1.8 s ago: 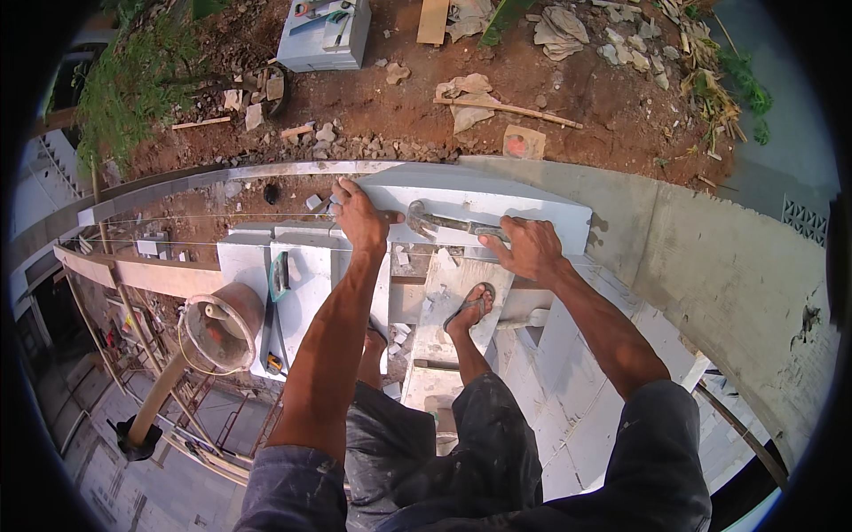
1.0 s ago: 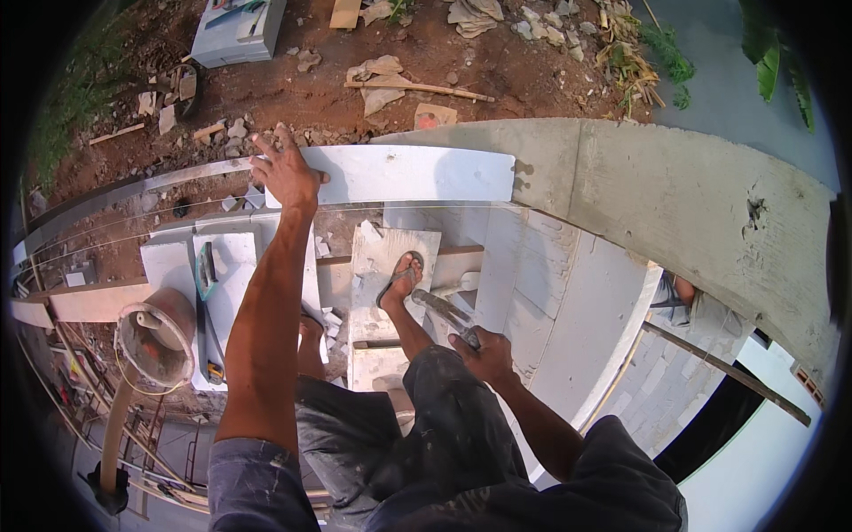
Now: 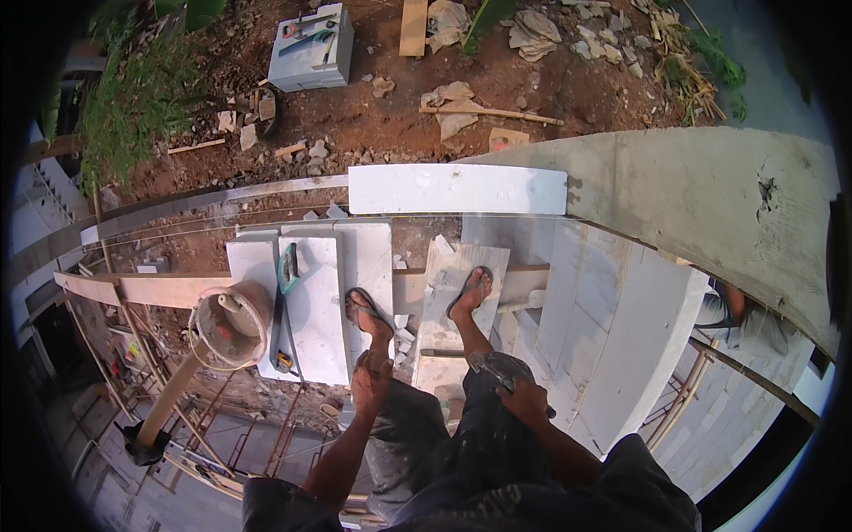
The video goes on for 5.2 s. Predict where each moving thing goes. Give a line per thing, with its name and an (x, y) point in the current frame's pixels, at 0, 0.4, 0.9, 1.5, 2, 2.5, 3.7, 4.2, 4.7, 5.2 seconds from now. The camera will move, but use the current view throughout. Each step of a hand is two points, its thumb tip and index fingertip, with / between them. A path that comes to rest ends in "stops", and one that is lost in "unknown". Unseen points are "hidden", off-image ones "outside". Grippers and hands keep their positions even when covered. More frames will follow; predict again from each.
metal claw hammer: (503, 380) (489, 181) (276, 186) (281, 192) (317, 180) (454, 157) (507, 382) (516, 383) (540, 367) (528, 362)
left hand: (389, 364)/(372, 351) (441, 180)/(416, 206) (459, 177)/(436, 202) (461, 174)/(440, 196) (458, 177)/(432, 204) (459, 183)/(424, 211) (408, 421)/(363, 412) (413, 415)/(368, 409) (422, 399)/(384, 396) (416, 391)/(389, 391)
right hand: (496, 390)/(515, 385) (488, 219)/(498, 208) (291, 180)/(286, 169) (301, 187)/(300, 176) (316, 170)/(316, 152) (444, 213)/(462, 196) (504, 403)/(521, 394) (509, 401)/(528, 395) (528, 389)/(550, 379) (519, 387)/(543, 376)

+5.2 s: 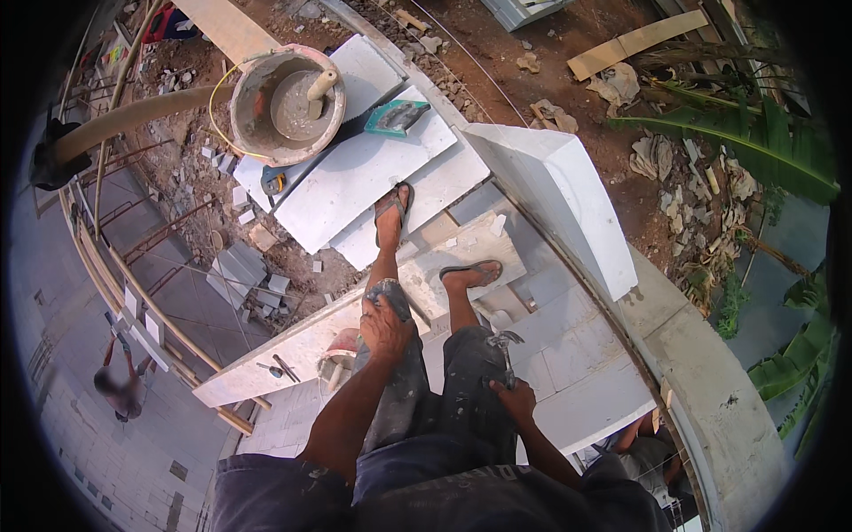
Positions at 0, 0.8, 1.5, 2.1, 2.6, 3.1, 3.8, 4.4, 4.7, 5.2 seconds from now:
metal claw hammer: (509, 370) (498, 356) (483, 354) (487, 364) (525, 362) (540, 338) (518, 350) (527, 353) (533, 355) (543, 358)
left hand: (409, 323)/(380, 303) (396, 312)/(375, 300) (381, 307)/(363, 287) (383, 390)/(369, 339) (402, 320)/(378, 310) (363, 313)/(360, 311) (358, 399)/(354, 386) (401, 303)/(419, 296) (453, 326)/(455, 307) (324, 409)/(328, 386)
right hand: (491, 384)/(506, 388) (477, 376)/(497, 377) (460, 377)/(481, 376) (466, 379)/(484, 379) (505, 373)/(518, 378) (529, 349)/(540, 353) (508, 358)/(506, 360) (502, 369)/(496, 367) (513, 379)/(509, 376) (536, 374)/(543, 368)

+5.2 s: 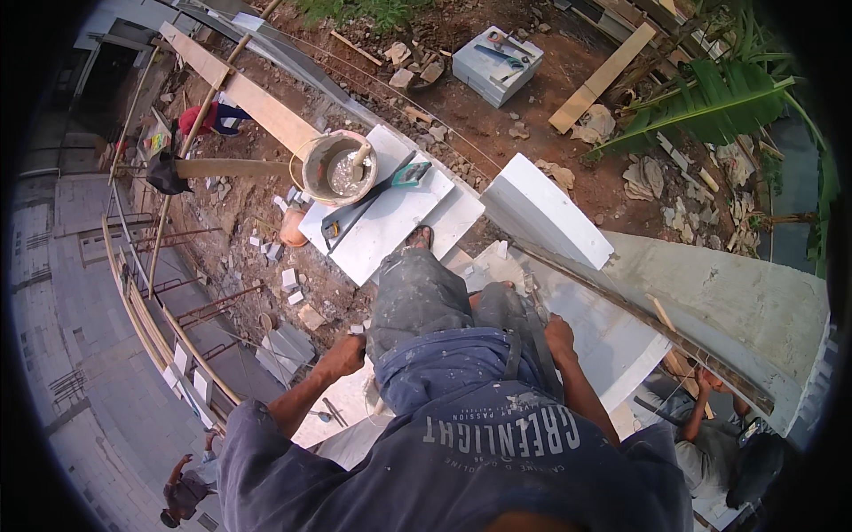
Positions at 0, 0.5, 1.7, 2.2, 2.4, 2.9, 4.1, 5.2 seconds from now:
metal claw hammer: (542, 311) (384, 268) (409, 281) (407, 272) (410, 263) (419, 247) (419, 236) (428, 229)
wooden-handled mortar trowel: (355, 166) (355, 166) (359, 169) (448, 224) (503, 263) (590, 293) (580, 316) (584, 272)
left hand: (368, 353)/(373, 339) (396, 267)/(409, 272) (416, 280)/(417, 291) (418, 279)/(408, 288) (418, 271)/(404, 275) (426, 257)/(413, 259) (424, 244)/(410, 247) (432, 239)/(415, 236)
right hand: (538, 324)/(546, 323) (407, 285)/(407, 272) (381, 176)/(387, 173) (463, 251)/(465, 248) (513, 300)/(511, 297) (560, 307)/(573, 309) (544, 321)/(558, 324) (552, 270)/(567, 276)

